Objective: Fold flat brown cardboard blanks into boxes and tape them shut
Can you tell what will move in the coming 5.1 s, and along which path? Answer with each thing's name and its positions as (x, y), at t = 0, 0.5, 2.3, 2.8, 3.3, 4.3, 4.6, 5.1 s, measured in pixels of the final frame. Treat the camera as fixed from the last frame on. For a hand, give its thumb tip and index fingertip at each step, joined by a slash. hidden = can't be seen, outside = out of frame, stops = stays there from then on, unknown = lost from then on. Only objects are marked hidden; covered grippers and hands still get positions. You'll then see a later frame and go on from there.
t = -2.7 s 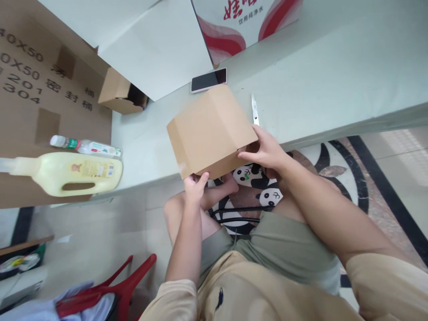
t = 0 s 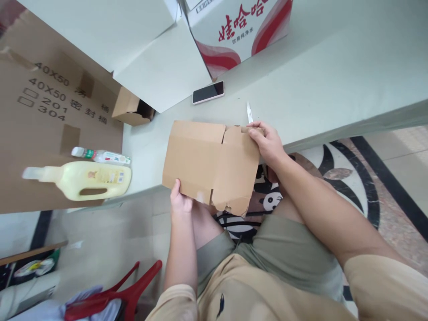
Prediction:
brown cardboard box: (211, 166) (214, 146) hidden outside hidden hidden hidden hidden
brown cardboard box: (132, 108) (132, 108) (132, 108) (132, 108) (132, 108) (132, 108) (137, 123) (203, 141)
left hand: (176, 178)/(180, 174) (183, 159)/(186, 156) (185, 147)/(188, 147) (180, 148)/(184, 149) (174, 149)/(178, 149) (150, 153)/(153, 167) (134, 166)/(141, 177) (142, 159)/(146, 154)
right hand: (246, 131)/(246, 131) (238, 139)/(236, 141) unknown

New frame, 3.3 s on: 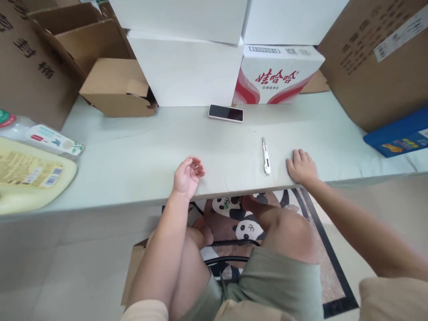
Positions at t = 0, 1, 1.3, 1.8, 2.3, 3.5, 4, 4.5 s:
brown cardboard box: (120, 87) (120, 87) (123, 106) (220, 161) (214, 152) (218, 158) (220, 162) (228, 169)
left hand: (192, 159)/(196, 161) (149, 154)/(146, 174) (114, 165)/(118, 184) (145, 161)/(149, 154) (182, 163)/(179, 148) (192, 193)/(185, 164) (202, 191)/(191, 176) (209, 189)/(194, 186)

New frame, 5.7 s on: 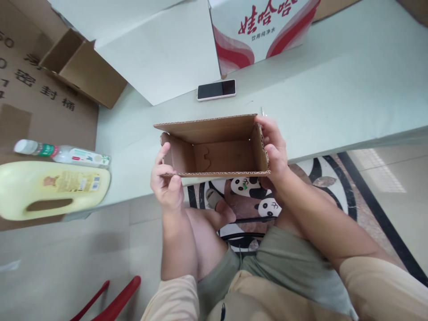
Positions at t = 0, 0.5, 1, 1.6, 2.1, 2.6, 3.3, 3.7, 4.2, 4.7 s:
brown cardboard box: (214, 148) (212, 144) (213, 143) (215, 145) (214, 145) (217, 147) (218, 147) (217, 146) (199, 139) (188, 148)
left hand: (179, 176)/(176, 176) (181, 174)/(177, 174) (185, 172)/(174, 167) (185, 164)/(177, 151) (186, 160)/(171, 144) (187, 161)/(180, 147) (185, 162)/(173, 145) (184, 160)/(175, 144) (150, 160)/(151, 147) (172, 150)/(185, 143)
right hand: (269, 150)/(251, 121) (249, 146)/(247, 115) (247, 145)/(250, 121) (254, 145)/(250, 109) (249, 151)/(247, 117) (249, 149)/(247, 143) (252, 148)/(247, 140) (254, 148)/(246, 122) (240, 144)/(227, 127) (237, 167)/(227, 129)

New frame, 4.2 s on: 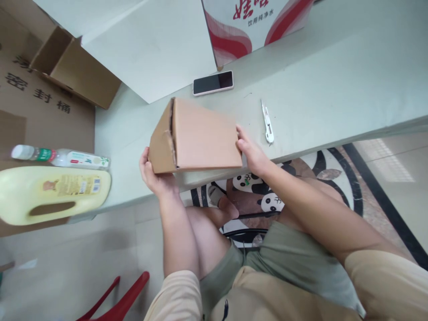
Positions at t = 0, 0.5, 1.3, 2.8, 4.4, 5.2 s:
brown cardboard box: (195, 136) (184, 146) (200, 117) (201, 135) (213, 133) (211, 132)
white utility knife: (267, 122) (267, 122) (267, 122) (267, 122) (261, 137) (264, 134)
left hand: (146, 161)/(147, 147) (169, 149)/(182, 141) unknown
right hand: (238, 140)/(225, 123) (235, 165)/(223, 125) (231, 155)/(226, 115) (249, 132)/(256, 123) (238, 121)/(235, 120) (246, 120)/(241, 120)

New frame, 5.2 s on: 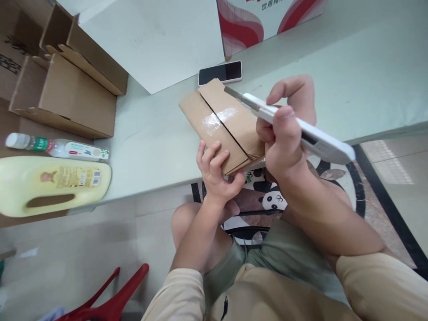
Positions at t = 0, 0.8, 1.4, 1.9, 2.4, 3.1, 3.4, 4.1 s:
brown cardboard box: (221, 125) (218, 118) (219, 118) (219, 117) (218, 121) (197, 123) (200, 121) (201, 121)
white utility knife: (291, 125) (233, 153) (240, 152) (237, 150) (260, 153) (271, 141) (257, 122) (247, 100)
left hand: (238, 170)/(230, 155) (241, 171)/(228, 154) (242, 170)/(232, 152) (243, 171)/(230, 150) (240, 172)/(228, 154) (183, 160)/(165, 152) (172, 157)/(156, 151) unknown
right hand: (275, 106)/(260, 110) (228, 149)/(227, 153) (233, 151)/(226, 158) (231, 147)/(227, 154) (248, 144)/(240, 156) (282, 140)/(253, 133) (248, 134)/(248, 114) (229, 153)/(227, 142)

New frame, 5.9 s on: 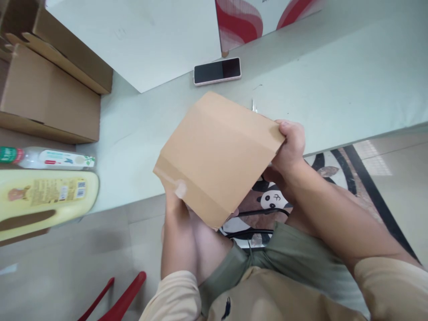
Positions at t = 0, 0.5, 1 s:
right hand: (278, 122)/(280, 140) (286, 109)/(289, 137) (265, 120)/(257, 105)

